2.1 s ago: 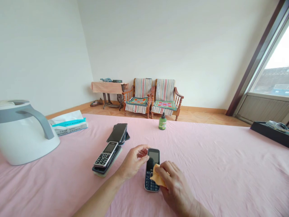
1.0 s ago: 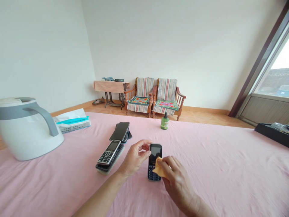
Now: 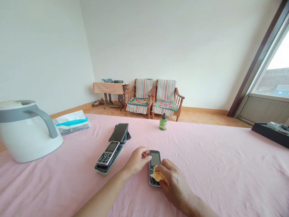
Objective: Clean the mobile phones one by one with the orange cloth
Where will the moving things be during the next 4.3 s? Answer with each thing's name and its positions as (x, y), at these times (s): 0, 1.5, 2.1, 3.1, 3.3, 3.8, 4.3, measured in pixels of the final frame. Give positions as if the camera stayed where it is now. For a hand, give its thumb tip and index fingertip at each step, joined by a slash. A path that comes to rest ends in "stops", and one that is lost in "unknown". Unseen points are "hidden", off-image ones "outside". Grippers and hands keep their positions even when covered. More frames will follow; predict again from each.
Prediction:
orange cloth: (157, 175) (157, 166) (155, 169) (166, 177) (166, 179) (161, 157) (167, 175)
left hand: (152, 158)/(154, 152) (152, 190)/(154, 152) (152, 190)/(152, 151) (152, 194)/(158, 187) (154, 185)/(158, 187) (154, 184)/(159, 187) (153, 182)/(159, 186)
right hand: (167, 182)/(156, 177) (163, 168)/(155, 170) (163, 172)/(152, 172) (173, 183)/(161, 178) (174, 187)/(162, 183) (164, 159)/(157, 159) (172, 177)/(161, 176)

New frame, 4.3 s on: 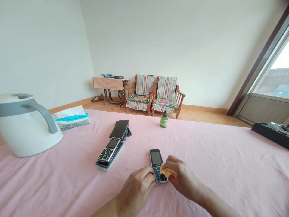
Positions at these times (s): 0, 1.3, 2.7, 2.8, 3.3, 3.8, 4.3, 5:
orange cloth: (168, 172) (166, 187) (178, 165) (178, 165) (182, 163) (169, 151) (153, 169) (157, 167)
left hand: (155, 179)/(160, 184) (152, 181)/(153, 184) (164, 181)/(156, 171) (167, 180)/(156, 168) (152, 172)/(157, 158) (150, 175)/(157, 158) (149, 174)/(154, 172) (151, 174)/(154, 172)
right hand: (172, 175)/(161, 173) (175, 189)/(162, 190) (178, 168)/(172, 167) (179, 167)/(172, 167) (180, 161)/(175, 161) (173, 154)/(165, 151) (161, 173)/(150, 171) (165, 171)/(154, 166)

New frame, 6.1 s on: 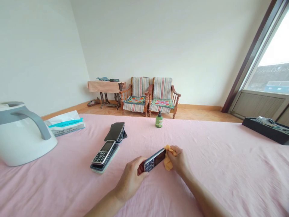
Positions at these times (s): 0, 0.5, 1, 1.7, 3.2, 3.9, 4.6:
orange cloth: (168, 158) (150, 166) (165, 154) (167, 158) (168, 159) (170, 158) (173, 158)
left hand: (146, 175)/(150, 165) (146, 172)/(151, 167) (146, 174)/(150, 163) (145, 173)/(151, 157) (146, 170)/(149, 151) (147, 171)/(150, 156) (154, 151)/(154, 149)
right hand: (168, 151)/(164, 152) (159, 170)/(147, 162) (164, 151)/(159, 148) (166, 150)/(162, 151) (171, 159)/(164, 158) (171, 155)/(167, 155) (172, 150)/(171, 152)

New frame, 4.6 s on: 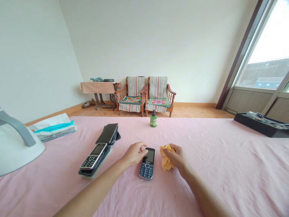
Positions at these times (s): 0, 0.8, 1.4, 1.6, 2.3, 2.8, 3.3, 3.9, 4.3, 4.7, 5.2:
dark blue keypad phone: (147, 163) (141, 161) (140, 171) (140, 171) (147, 155) (152, 161) (148, 162) (148, 163) (152, 162) (152, 161) (147, 162)
orange cloth: (166, 158) (167, 158) (166, 159) (167, 159) (167, 159) (167, 158) (153, 160) (153, 160) (143, 164) (140, 165) (153, 162)
left hand: (147, 152)/(147, 149) (145, 148)/(143, 146) (139, 156)/(139, 156) (137, 158)/(135, 160) (137, 152)/(139, 151) (139, 160)/(140, 159) (138, 162)/(141, 159) (138, 163)/(140, 160) (140, 163)/(141, 162) (141, 163)/(141, 162) (139, 164)/(142, 160)
right hand: (165, 150)/(165, 152) (166, 151)/(166, 153) (165, 152)/(166, 153) (165, 151)/(166, 153) (165, 151)/(166, 153) (165, 151)/(165, 154) (159, 164)/(149, 158) (160, 163)/(151, 160) (149, 166)/(141, 164) (146, 168)/(139, 167) (162, 167)/(151, 157)

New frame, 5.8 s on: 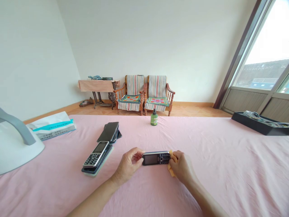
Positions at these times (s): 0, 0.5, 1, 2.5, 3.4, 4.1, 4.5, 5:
dark blue keypad phone: (156, 159) (152, 155) (152, 156) (149, 154) (144, 173) (151, 167) stops
orange cloth: (172, 163) (168, 159) (168, 160) (155, 154) (168, 152) (158, 150) (151, 160) (153, 155)
left hand: (144, 160)/(146, 156) (141, 158)/(143, 155) (141, 158)/(144, 151) (147, 160)/(140, 167) (150, 150)/(140, 157) (155, 186)/(147, 173) (150, 181)/(146, 173) (151, 182)/(146, 172)
right hand: (173, 159)/(173, 164) (169, 156)/(170, 163) (170, 157)/(170, 163) (158, 158)/(152, 159) (168, 147)/(166, 152) (158, 150)/(156, 155) (156, 163)/(152, 169) (157, 157)/(150, 159)

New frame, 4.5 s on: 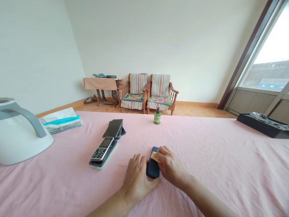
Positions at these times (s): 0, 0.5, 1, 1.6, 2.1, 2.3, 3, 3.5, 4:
dark blue keypad phone: (154, 163) (154, 164) (154, 164) (154, 163) (154, 161) (155, 160) (154, 162) (153, 155) (153, 160)
orange cloth: (155, 157) (156, 153) (156, 148) (155, 156) (161, 156) (160, 171) (158, 150) (151, 174) (155, 144)
left hand: (154, 176)/(150, 169) (155, 178)/(149, 168) (155, 179)/(150, 169) (155, 179)/(149, 167) (155, 179)/(151, 165) (156, 176)/(151, 166) (155, 178)/(150, 165) (150, 174)/(148, 157) (156, 177)/(152, 159)
right hand: (160, 160)/(156, 165) (161, 154)/(154, 156) (159, 150)/(152, 152) (160, 158)/(153, 160) (164, 159)/(157, 160) (164, 170)/(156, 173) (158, 149)/(155, 151) (157, 173)/(148, 178) (159, 146)/(152, 144)

